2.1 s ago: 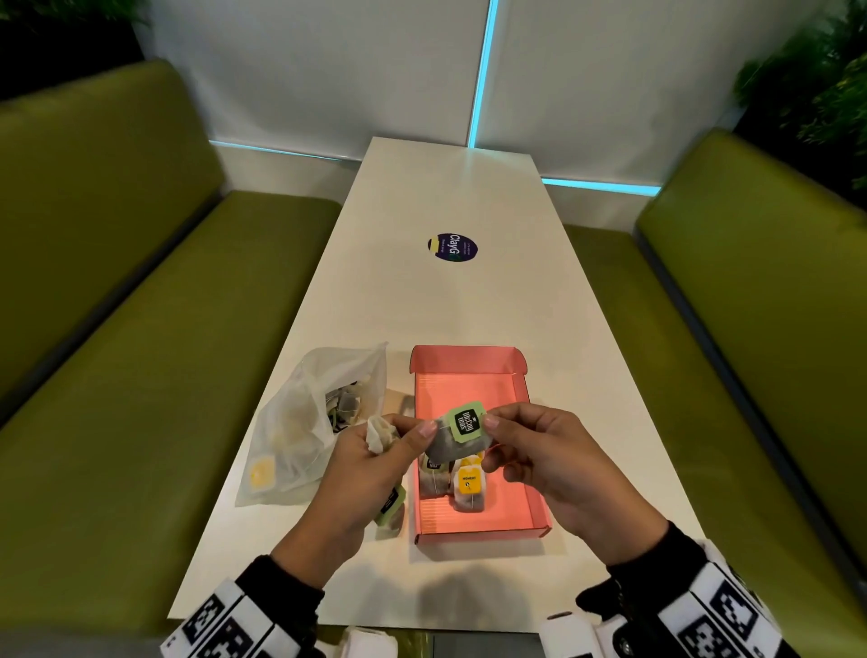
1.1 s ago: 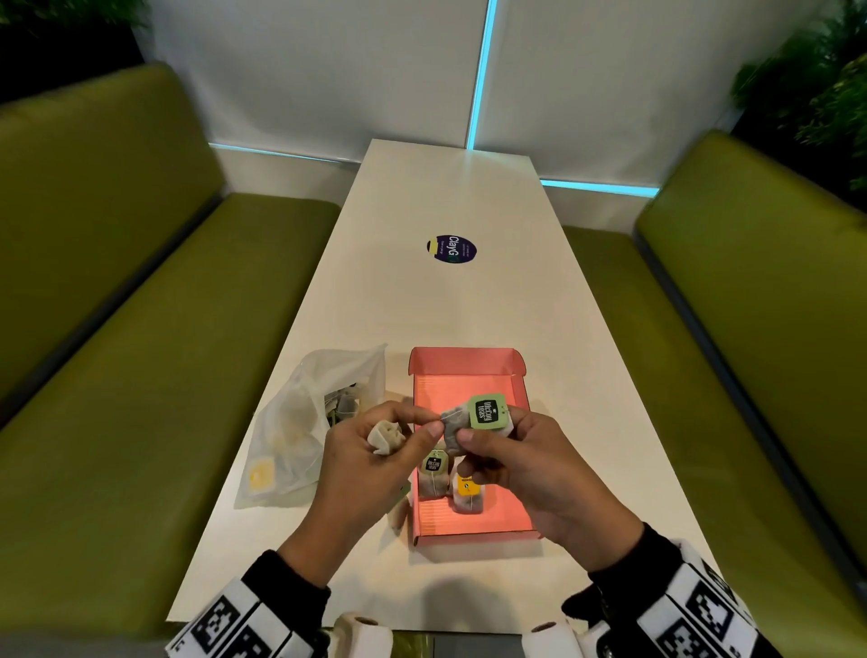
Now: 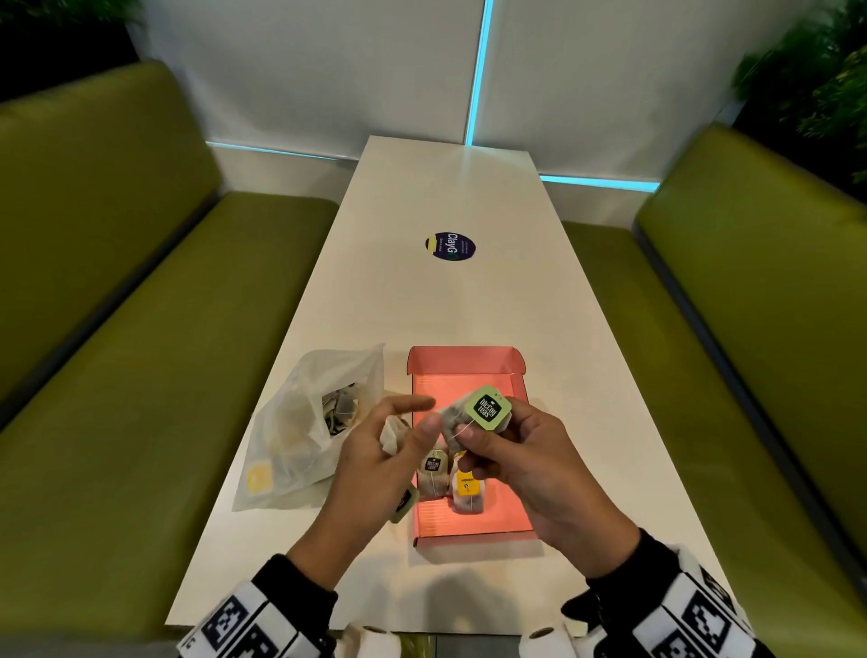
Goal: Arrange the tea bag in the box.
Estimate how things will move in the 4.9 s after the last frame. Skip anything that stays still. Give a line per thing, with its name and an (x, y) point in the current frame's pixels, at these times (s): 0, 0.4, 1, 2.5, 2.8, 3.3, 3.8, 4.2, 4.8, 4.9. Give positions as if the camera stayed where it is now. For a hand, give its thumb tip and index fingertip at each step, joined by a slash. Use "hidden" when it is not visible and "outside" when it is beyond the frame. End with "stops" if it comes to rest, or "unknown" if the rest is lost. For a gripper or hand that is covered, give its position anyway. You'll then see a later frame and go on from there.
tea bag with green tag: (473, 415) (458, 425) (452, 423) hidden (431, 488) stops
tea bag with green tag: (387, 514) (387, 514) (387, 514) (387, 514) (415, 534) (455, 463) (477, 501) (456, 473) (402, 409) (396, 396)
bunch of tea bags: (393, 437) (388, 441) (388, 449) (358, 432) (349, 437) (344, 447) (416, 462) (399, 449) (348, 399) (343, 391)
left hand: (438, 414)/(436, 407) (432, 423)/(435, 449) (429, 427)/(436, 450) (399, 377)/(411, 398) (388, 402)/(397, 398) (385, 429)/(400, 434) (479, 478)/(476, 454) (451, 433)/(441, 468) (382, 381)/(390, 402) (379, 370)/(388, 388)
right hand: (454, 432)/(457, 415) (475, 429)/(473, 412) (463, 418)/(468, 408) (384, 515)/(371, 466) (419, 449)/(411, 459) (466, 366)/(459, 387) (469, 351)/(449, 368) (495, 352)/(483, 313) (465, 451)/(457, 415) (460, 462)/(457, 437)

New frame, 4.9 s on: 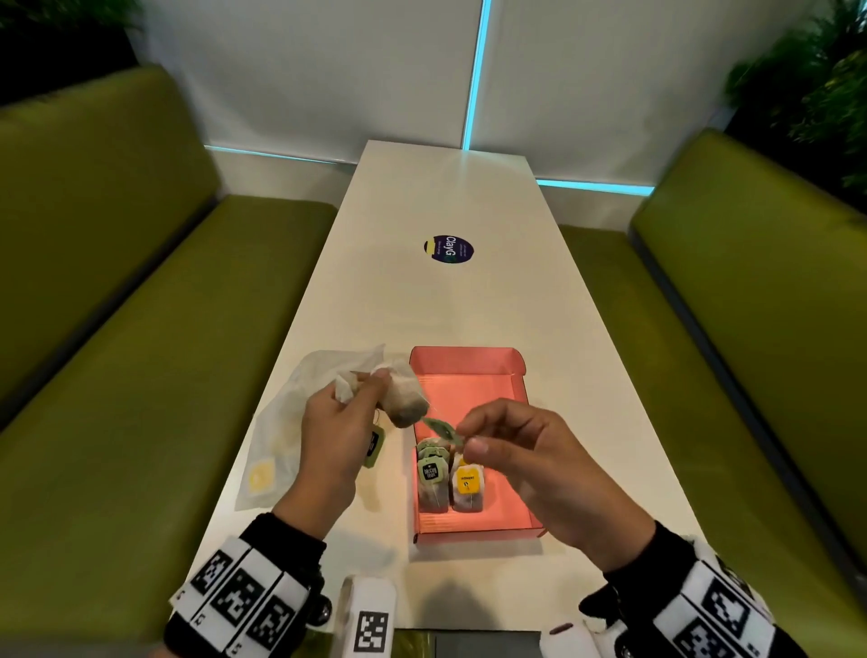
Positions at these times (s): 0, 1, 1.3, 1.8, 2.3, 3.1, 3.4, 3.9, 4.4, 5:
tea bag with green tag: (401, 392) (442, 412) (450, 409) (460, 411) (421, 391) (438, 412) (430, 390) (426, 379) (462, 431) (464, 455)
bunch of tea bags: (345, 391) (402, 419) (405, 423) (415, 425) (371, 399) (392, 416) (382, 395) (375, 377) (410, 407) (410, 417)
left hand: (381, 370)/(390, 387) (435, 392)/(435, 399) (439, 400)/(443, 397) (447, 396)/(450, 395) (408, 368)/(413, 374) (425, 391)/(435, 391) (418, 362)/(426, 369) (404, 348)/(416, 362) (448, 391)/(459, 411) (450, 411)/(446, 445)
right hand: (462, 457)/(460, 434) (445, 443)/(451, 445) (440, 444)/(451, 446) (449, 451)/(486, 461) (510, 397)/(532, 355) (513, 407)/(527, 381) (498, 467)/(481, 426) (462, 523)/(453, 514) (455, 441)/(443, 446) (474, 440)/(470, 429)

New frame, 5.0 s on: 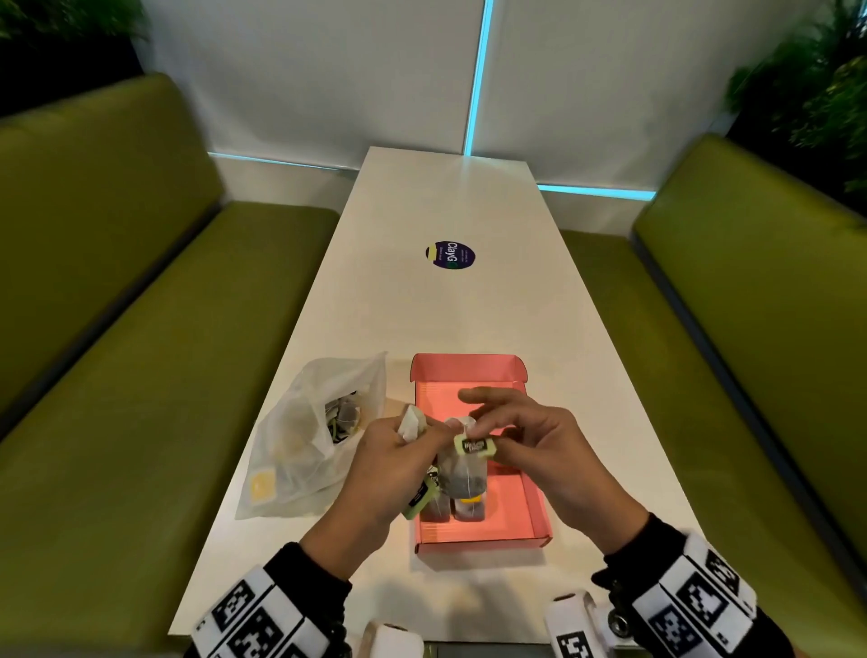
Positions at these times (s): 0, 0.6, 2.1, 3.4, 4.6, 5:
tea bag with green tag: (465, 464) (456, 464) (480, 435) (474, 445) (471, 452) (466, 447)
bunch of tea bags: (410, 426) (416, 430) (437, 466) (399, 457) (418, 474) (414, 471)
left hand: (451, 420)/(447, 455) (453, 416)/(451, 444) (474, 464)/(469, 457) (441, 438)/(443, 438) (467, 474)/(473, 470) (460, 462)/(465, 473)
right hand: (475, 449)/(470, 438) (468, 456)/(460, 441) (469, 440)/(476, 437) (472, 445)/(485, 442) (478, 419)/(486, 441) (468, 430)/(462, 442)

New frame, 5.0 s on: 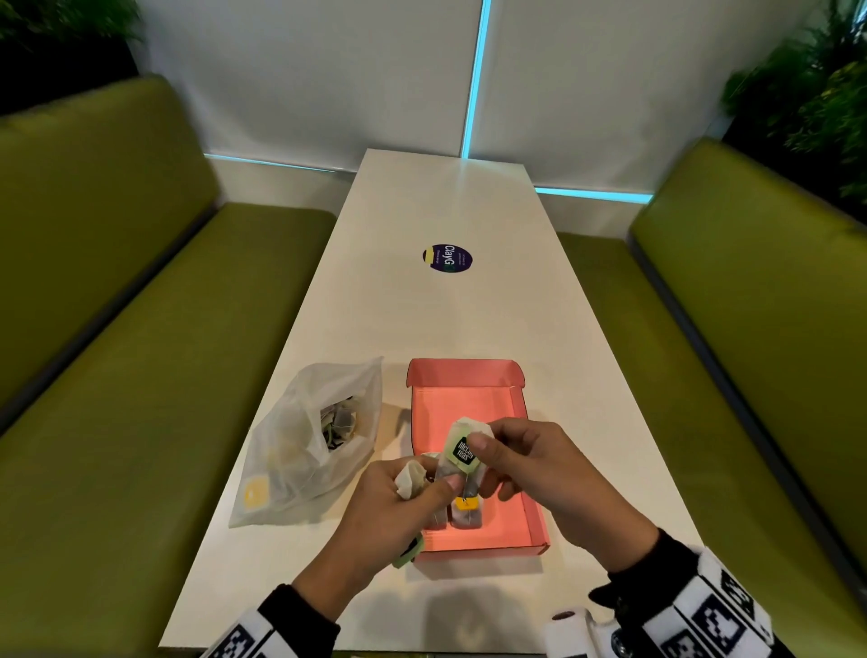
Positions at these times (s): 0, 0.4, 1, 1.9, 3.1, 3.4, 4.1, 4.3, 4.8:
tea bag with green tag: (463, 456) (466, 451) (474, 453) (472, 459) (454, 470) (465, 474) (456, 450) stops
bunch of tea bags: (410, 480) (417, 483) (417, 487) (409, 469) (391, 460) (407, 472) (397, 457) (396, 452) (393, 459)
left hand: (457, 471)/(462, 482) (473, 492)/(467, 478) (460, 481)/(467, 473) (462, 450)/(465, 468) (437, 440)/(436, 478) (454, 457)/(457, 484) (438, 429)/(447, 454) (436, 427)/(450, 455) (433, 441)/(452, 429)
right hand: (465, 439)/(459, 451) (465, 452)/(466, 453) (474, 458)/(470, 455) (494, 420)/(494, 429) (480, 447)/(481, 456) (475, 434)/(482, 431) (461, 464)/(476, 467) (457, 465)/(475, 458) (463, 464)/(469, 457)

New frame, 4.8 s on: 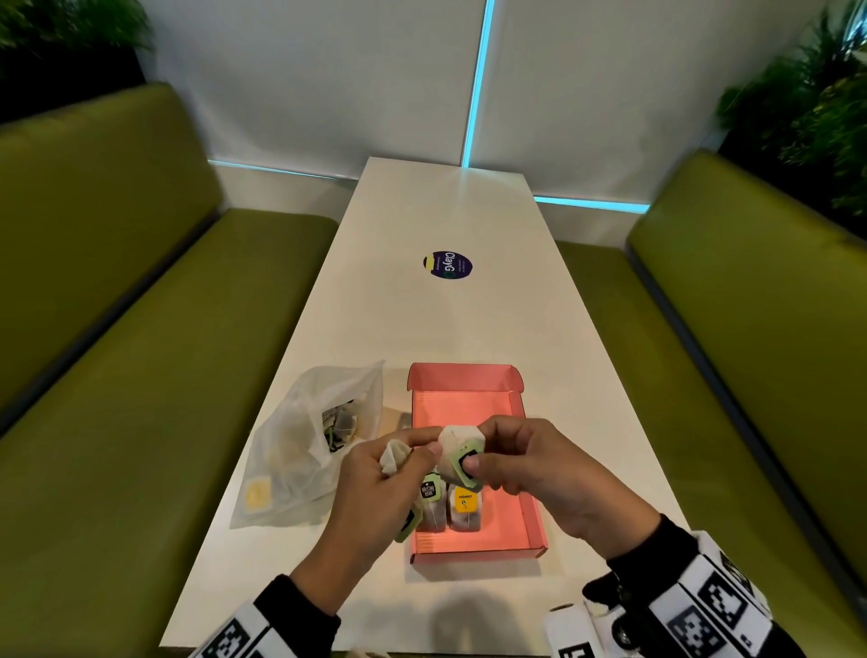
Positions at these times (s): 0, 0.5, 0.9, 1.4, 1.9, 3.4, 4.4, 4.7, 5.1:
tea bag with green tag: (461, 454) (460, 456) (468, 438) stops
bunch of tea bags: (394, 459) (391, 460) (418, 481) (418, 471) (406, 458) (421, 466) (421, 466) (385, 438) (406, 441)
left hand: (433, 441)/(452, 430) (443, 428)/(435, 449) (479, 479)/(454, 498) (475, 448)/(465, 457) (455, 444)/(455, 453) (458, 449)/(462, 437) (474, 444)/(471, 451) (428, 415)/(435, 403) (458, 425)/(457, 436)
right hand: (463, 464)/(469, 458) (458, 451)/(462, 458) (461, 428)/(468, 436) (459, 425)/(470, 434) (468, 439)/(467, 444) (467, 421)/(472, 429) (463, 430)/(469, 432) (472, 426)/(478, 431) (464, 436)/(472, 432)

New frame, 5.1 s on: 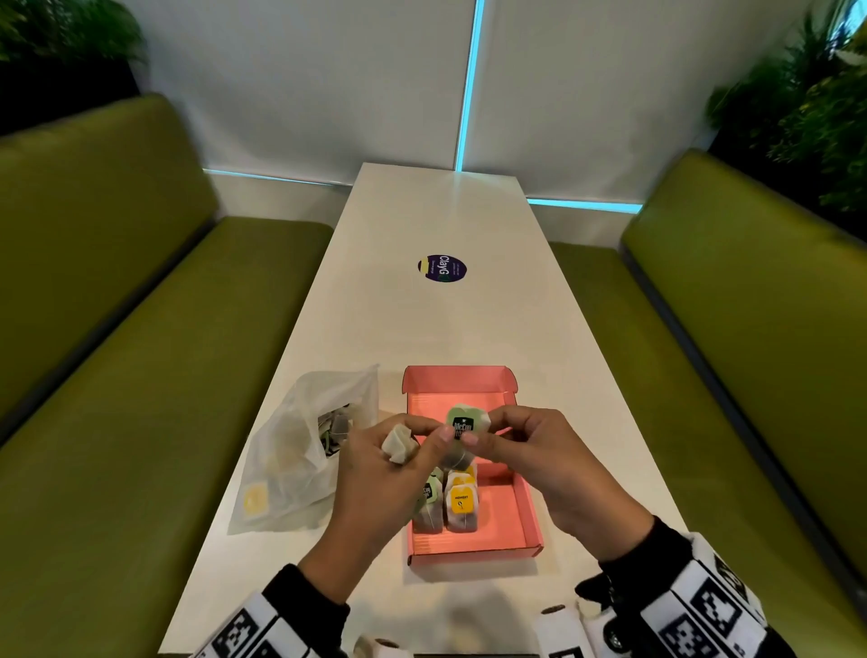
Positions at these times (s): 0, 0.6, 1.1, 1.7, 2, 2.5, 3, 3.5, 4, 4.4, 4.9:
tea bag with green tag: (465, 434) (466, 461) (465, 456) (432, 501) (430, 520) (435, 530) (430, 518) hidden hidden hidden hidden
bunch of tea bags: (398, 444) (415, 467) (405, 463) (377, 507) (395, 523) (394, 528) (387, 524) (426, 492) (452, 495) (453, 490) (447, 483)
left hand: (450, 426)/(449, 437) (469, 451)/(463, 423) (458, 452)/(456, 457) (412, 503)/(400, 509) (417, 524)/(401, 533) (418, 524)/(399, 551) (423, 512)/(404, 510) (400, 427)/(449, 464) (428, 430)/(466, 471) (436, 427)/(468, 467) (440, 419)/(461, 460)
right hand: (456, 437)/(464, 433) (466, 452)/(462, 441) (478, 459)/(478, 427) (439, 499)/(435, 489) (432, 513)/(427, 501) (431, 520)/(428, 512) (427, 498)/(432, 479) (438, 529)/(442, 484) (469, 507)/(482, 501) (471, 468)/(474, 472) (485, 426)/(488, 440)

